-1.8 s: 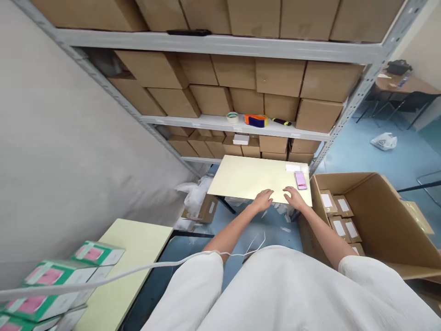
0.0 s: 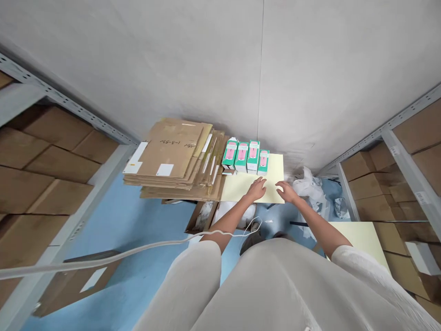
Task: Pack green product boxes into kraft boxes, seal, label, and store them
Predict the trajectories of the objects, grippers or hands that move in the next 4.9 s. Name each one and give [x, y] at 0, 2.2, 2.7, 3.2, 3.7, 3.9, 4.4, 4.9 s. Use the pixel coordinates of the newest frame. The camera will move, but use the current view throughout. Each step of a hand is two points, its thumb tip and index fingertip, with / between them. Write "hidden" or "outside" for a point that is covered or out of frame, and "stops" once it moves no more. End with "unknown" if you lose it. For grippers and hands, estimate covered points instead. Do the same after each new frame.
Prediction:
green and white product box: [263, 163] [296, 186] [343, 236] [360, 264] [365, 265] [369, 265] [377, 264] [377, 263]
right hand: [277, 189]/[274, 186] [294, 199]/[296, 193] [336, 247]/[340, 242] [353, 277]/[356, 268] [364, 281]/[368, 277] [378, 282]/[378, 276] [381, 269]/[396, 270] [380, 267]/[387, 265]

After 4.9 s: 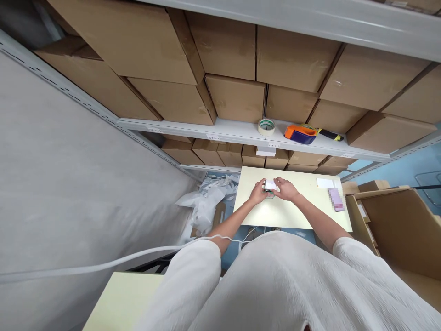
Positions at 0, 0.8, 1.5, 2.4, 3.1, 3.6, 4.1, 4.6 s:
green and white product box: [270, 188] [270, 190] [270, 192] [269, 193] [267, 194] [262, 189] [261, 184] [262, 181]
pale green bottle with silver top: hidden hidden [271, 188] [271, 188] [269, 183] [267, 178] [274, 176] [278, 182]
left hand: [269, 194]/[266, 180] [271, 196]/[272, 180] [266, 195]/[271, 186] [266, 196]/[268, 182] [267, 198]/[267, 185] [262, 189]/[260, 177] [263, 191]/[259, 174] [277, 196]/[273, 182]

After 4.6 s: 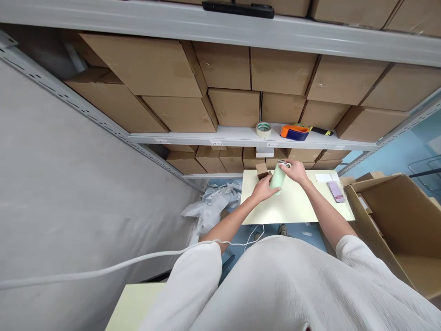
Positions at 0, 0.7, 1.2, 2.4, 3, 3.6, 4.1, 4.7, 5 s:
pale green bottle with silver top: [279, 176] [290, 175] [295, 175] [297, 175] [294, 175] [292, 171] [289, 171] [273, 164] [268, 174]
left hand: [279, 189]/[274, 176] [294, 188]/[288, 178] [299, 184]/[294, 175] [301, 180]/[295, 171] [292, 165]/[292, 171] [295, 182]/[291, 167] [290, 180]/[287, 165] [258, 181]/[258, 176] [257, 182]/[260, 178]
right hand: [279, 164]/[283, 163] [289, 171]/[292, 172] [295, 168]/[295, 168] [296, 170]/[300, 168] [299, 170]/[296, 169] [296, 177]/[296, 159] [290, 177]/[288, 159] [271, 170]/[272, 155] [267, 179]/[265, 167]

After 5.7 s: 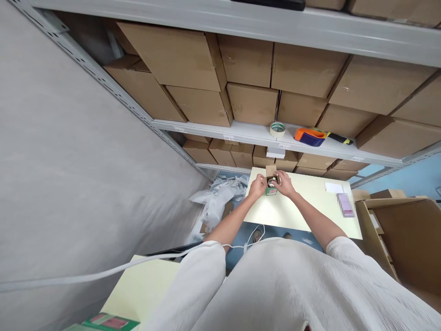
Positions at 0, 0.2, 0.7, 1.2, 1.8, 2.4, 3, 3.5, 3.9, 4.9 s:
green and white product box: [271, 186] [272, 185] [272, 186] [273, 186] [273, 186] [272, 185] [261, 177] [258, 173] stops
left hand: [265, 184]/[265, 178] [261, 180]/[262, 177] [267, 184]/[266, 175] [267, 184]/[269, 179] [268, 186]/[270, 182] [267, 189]/[271, 182] [255, 182]/[260, 174] [252, 181]/[256, 170] [258, 178]/[262, 170] [296, 183]/[301, 176]
right hand: [273, 182]/[274, 174] [282, 177]/[281, 173] [277, 184]/[277, 176] [279, 183]/[276, 178] [278, 187]/[275, 183] [276, 188]/[274, 182] [265, 180]/[263, 175] [260, 176]/[259, 170] [267, 175]/[267, 169] [313, 143]/[311, 138]

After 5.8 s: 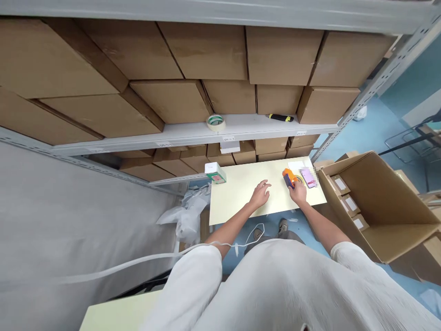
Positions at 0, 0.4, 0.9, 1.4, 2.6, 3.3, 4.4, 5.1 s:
orange and blue tape dispenser: [291, 179] [299, 183] [299, 184] [297, 181] [301, 183] stops
left hand: [266, 192]/[271, 186] [269, 192]/[274, 188] [270, 194]/[275, 189] [270, 192]/[274, 188] [249, 241]/[244, 231] outside outside unknown
right hand: [290, 186]/[291, 185] [297, 188]/[297, 187] [296, 190]/[296, 186] [295, 186]/[296, 185] [251, 222]/[252, 224] outside outside unknown

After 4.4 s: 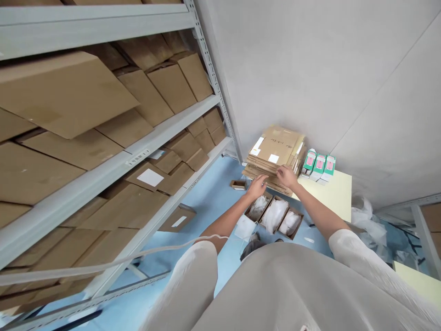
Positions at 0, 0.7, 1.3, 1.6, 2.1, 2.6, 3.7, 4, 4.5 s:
flattened kraft box with white labels: [276, 148] [275, 147] [275, 145] [283, 147] [345, 193] [438, 312] outside outside outside
left hand: [264, 183]/[269, 177] [261, 163]/[268, 157] [263, 157]/[273, 153] [272, 157]/[283, 154] [332, 201]/[343, 203] [417, 309]/[436, 326] outside outside [422, 329]/outside
right hand: [278, 172]/[276, 173] [269, 164]/[271, 156] [275, 160]/[273, 152] [285, 161]/[282, 153] [345, 214]/[344, 201] outside/[431, 319] outside outside outside

